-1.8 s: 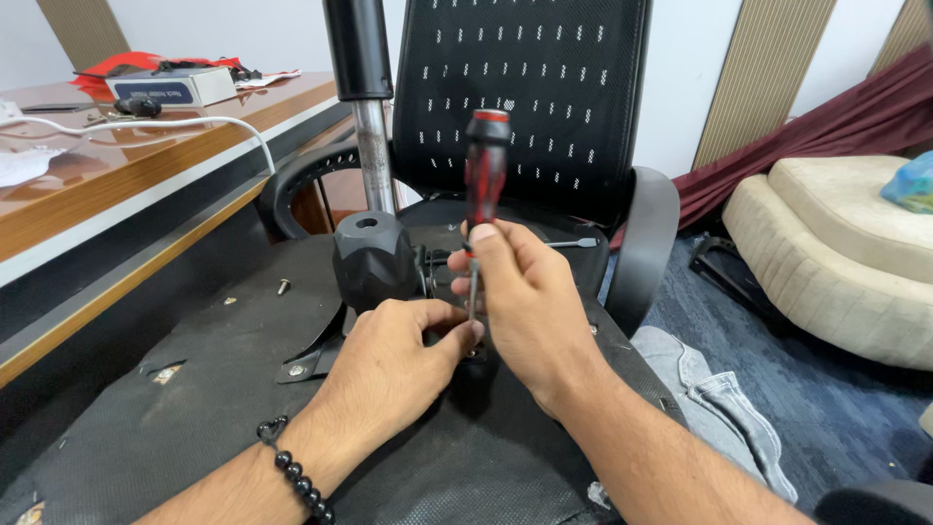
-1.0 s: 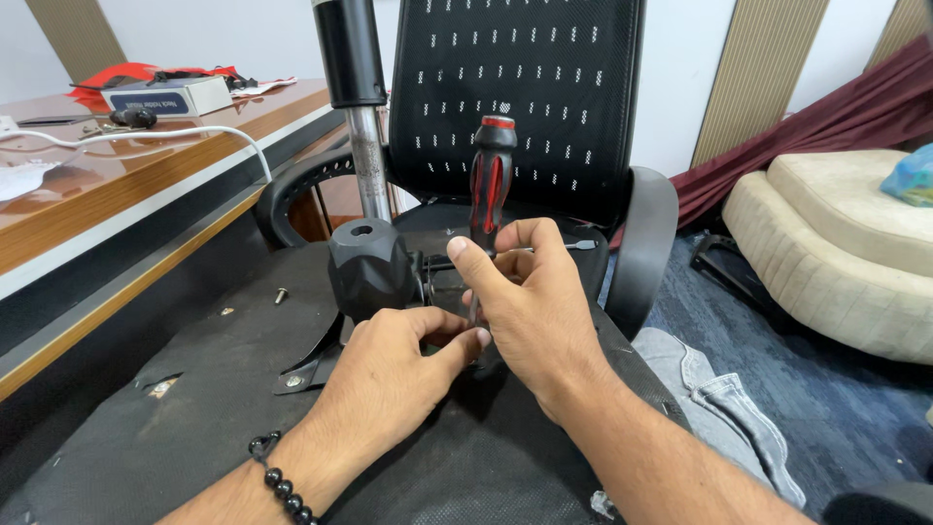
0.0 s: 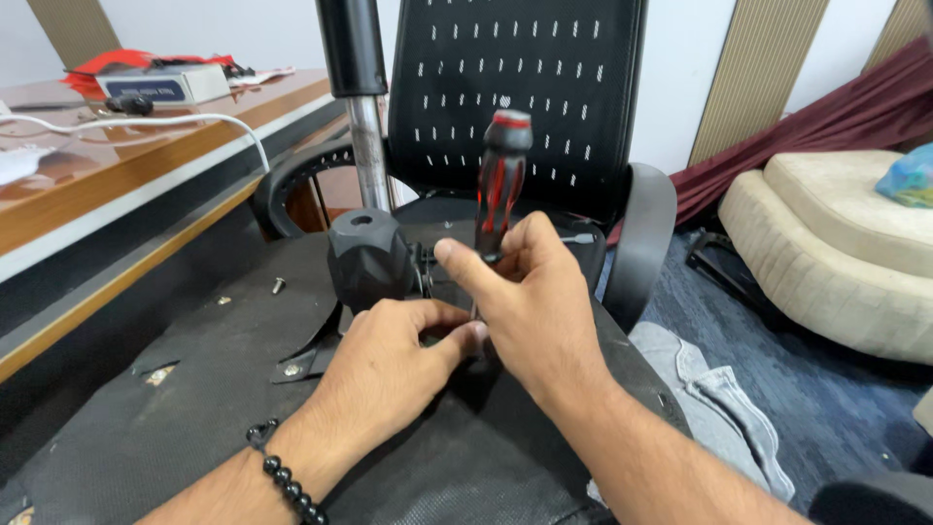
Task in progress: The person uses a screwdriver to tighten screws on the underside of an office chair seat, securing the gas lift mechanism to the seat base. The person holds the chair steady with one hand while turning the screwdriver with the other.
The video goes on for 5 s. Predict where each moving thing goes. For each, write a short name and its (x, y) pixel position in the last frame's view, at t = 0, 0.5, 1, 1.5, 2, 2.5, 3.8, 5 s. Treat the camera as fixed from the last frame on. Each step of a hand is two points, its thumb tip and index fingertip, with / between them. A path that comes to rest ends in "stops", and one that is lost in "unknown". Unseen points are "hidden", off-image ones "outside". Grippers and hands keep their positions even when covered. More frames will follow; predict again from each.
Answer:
red and black screwdriver: (493, 219) (477, 207) (481, 214) (487, 223) (479, 220) (495, 223) (451, 213) (435, 221)
left hand: (481, 330)/(471, 330) (480, 328)/(463, 336) (476, 347)/(471, 334) (479, 349)/(469, 330) (484, 344)/(469, 331) (488, 338)/(470, 330) (474, 347)/(469, 334) (469, 341)/(457, 355)
right hand: (447, 244)/(495, 266) (453, 234)/(468, 252) (478, 244)/(482, 232) (465, 251)/(480, 232) (460, 246)/(471, 251) (451, 246)/(493, 261) (431, 240)/(468, 250) (424, 253)/(464, 241)

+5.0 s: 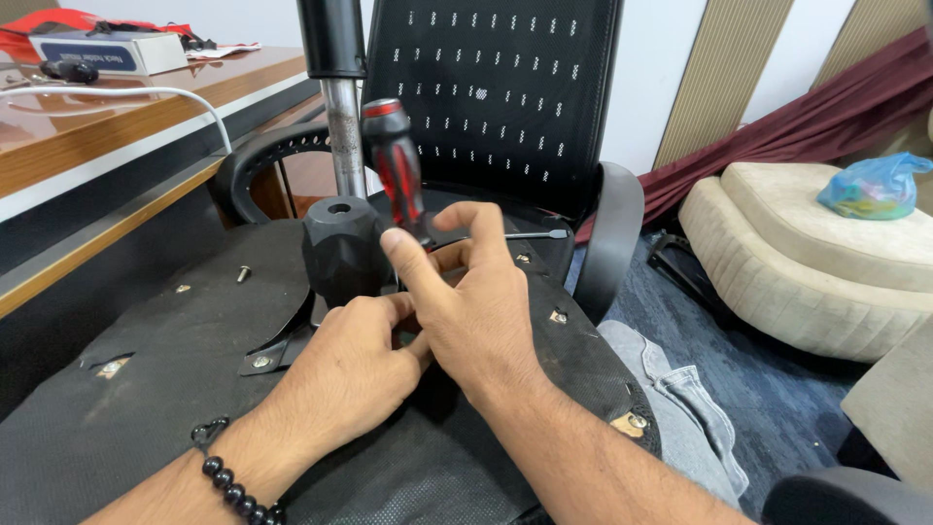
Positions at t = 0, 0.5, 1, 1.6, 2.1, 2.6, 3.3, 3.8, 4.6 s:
red and black screwdriver: (408, 209) (441, 199) (422, 210) (441, 197) (445, 200) (445, 192) (443, 209) (424, 200) (425, 201)
left hand: (442, 334)/(429, 349) (451, 330)/(441, 322) (445, 331)/(432, 337) (450, 326)/(433, 322) (448, 319)/(440, 325) (451, 322)/(443, 324) (447, 338)/(439, 335) (448, 337)/(434, 321) (452, 346)/(427, 333)
right hand: (396, 242)/(438, 231) (442, 220)/(444, 226) (404, 238)/(442, 225) (435, 224)/(434, 224) (427, 224)/(447, 230) (444, 215)/(434, 230) (436, 234)/(446, 238) (435, 221)/(418, 233) (439, 213)/(416, 269)

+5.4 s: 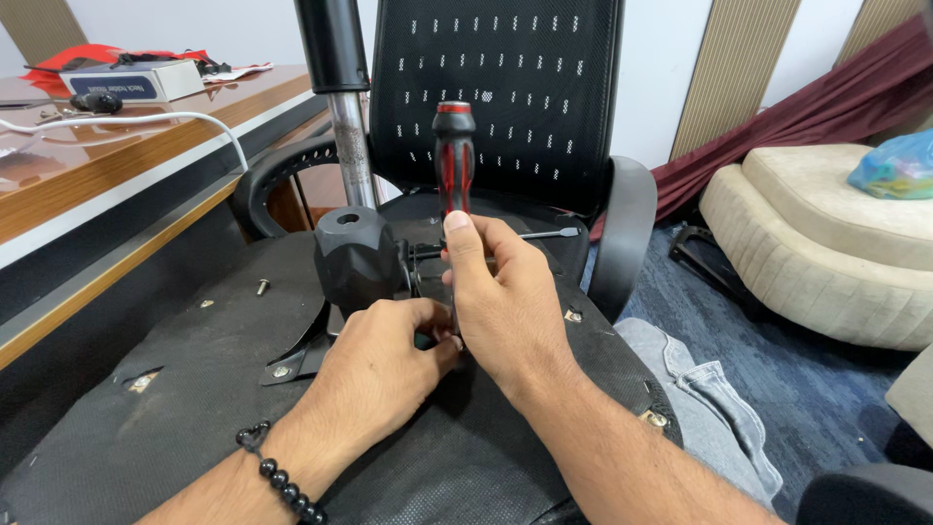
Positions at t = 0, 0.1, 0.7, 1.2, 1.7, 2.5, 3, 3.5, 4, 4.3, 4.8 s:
red and black screwdriver: (455, 201) (454, 202) (454, 207) (462, 185) (466, 225) (448, 221) (435, 218) (433, 185) (420, 199) (472, 165) (458, 170)
left hand: (467, 346)/(450, 344) (461, 347)/(453, 333) (462, 344)/(454, 331) (465, 314)/(455, 341) (475, 323)/(445, 337) (477, 320)/(444, 334) (478, 318)/(447, 340) (469, 315)/(439, 345) (465, 319)/(446, 343) (460, 331)/(455, 334) (450, 336)/(433, 367)
right hand: (456, 223)/(443, 240) (454, 221)/(438, 238) (456, 227)/(445, 238) (471, 209)/(436, 239) (508, 196)/(440, 261) (421, 58)/(415, 137) (393, 71)/(398, 163) (438, 24)/(425, 136) (407, 79)/(427, 154) (433, 97)/(435, 201) (405, 128)/(419, 173)

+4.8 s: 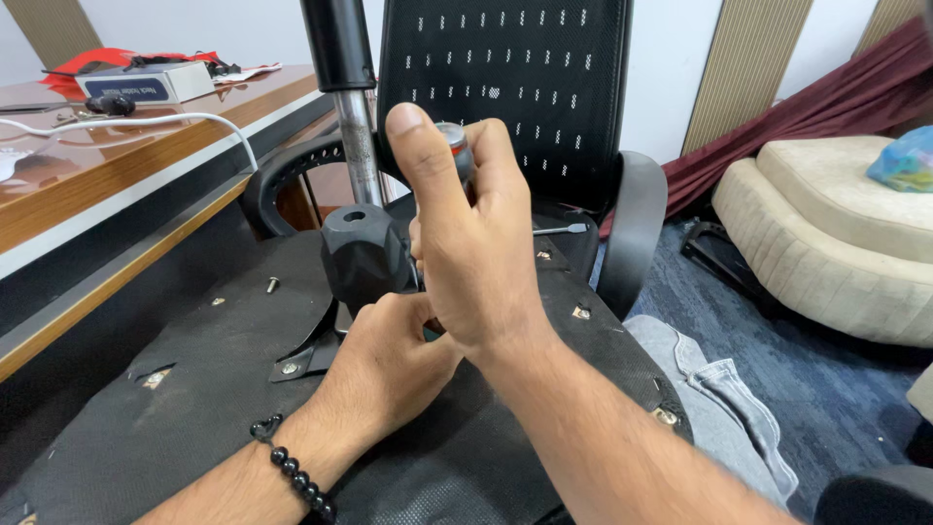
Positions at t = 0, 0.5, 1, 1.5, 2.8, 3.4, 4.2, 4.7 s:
red and black screwdriver: (462, 168) (380, 177) (399, 141) (417, 133) (442, 159) (427, 188) (428, 212) (474, 136)
left hand: (456, 335)/(440, 366) (458, 333)/(447, 345) (471, 328)/(455, 343) (469, 327)/(447, 365) (474, 300)/(462, 320) (458, 321)/(465, 314) (473, 322)/(461, 343) (475, 329)/(460, 342)
right hand: (408, 125)/(423, 171) (379, 117)/(360, 203) (408, 113)/(406, 138) (363, 89)/(402, 128) (466, 73)/(440, 161) (472, 167)/(423, 235) (446, 157)/(436, 206) (475, 166)/(457, 205)

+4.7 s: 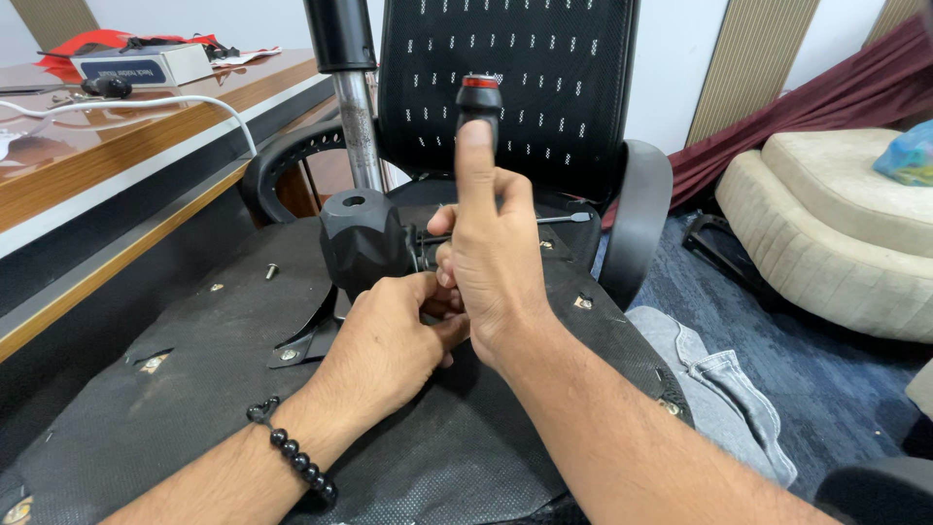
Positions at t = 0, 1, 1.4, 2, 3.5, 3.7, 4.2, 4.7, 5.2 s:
red and black screwdriver: (478, 114) (448, 188) (477, 184) (490, 152) (444, 152) (451, 186) (451, 182) (452, 171) (447, 194)
right hand: (478, 144)/(460, 188) (428, 204)/(466, 189) (446, 194)/(440, 200) (464, 158)/(441, 199) (439, 179)/(442, 188) (426, 186)/(467, 182) (429, 183)/(458, 186) (431, 176)/(459, 188) (477, 158)/(431, 212)

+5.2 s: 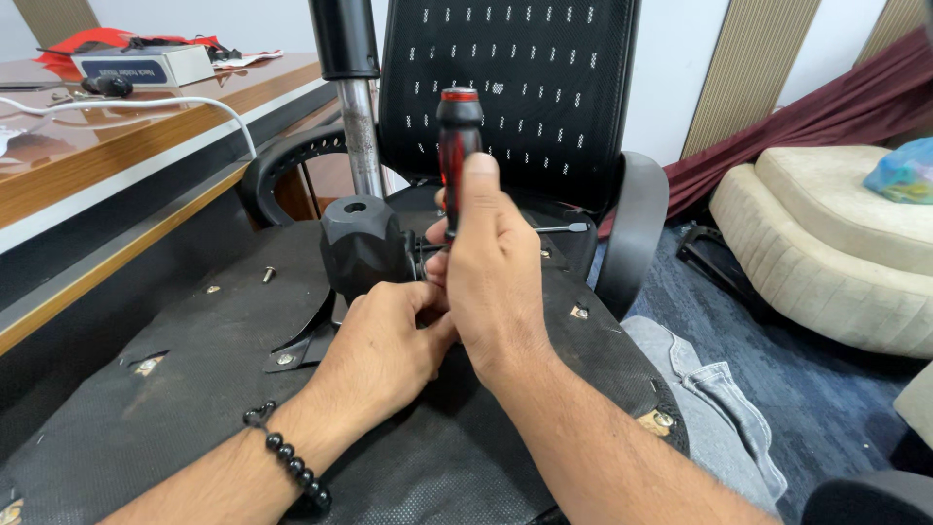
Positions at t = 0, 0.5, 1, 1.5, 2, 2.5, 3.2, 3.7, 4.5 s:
red and black screwdriver: (452, 201) (482, 218) (467, 218) (481, 217) (478, 188) (506, 198) (443, 216) (461, 202) (463, 210)
left hand: (469, 314)/(453, 341) (461, 322)/(445, 347) (458, 340)/(459, 359) (466, 314)/(459, 328) (475, 325)/(459, 328) (473, 335)/(460, 331) (468, 341)/(451, 331) (462, 315)/(454, 327) (463, 323)/(450, 341)
right hand: (483, 166)/(435, 218) (422, 205)/(459, 208) (423, 195)/(448, 213) (445, 223)/(476, 228) (475, 207)/(446, 227) (515, 216)/(478, 221) (425, 250)/(450, 210) (454, 225)/(441, 233) (448, 234)/(448, 229)

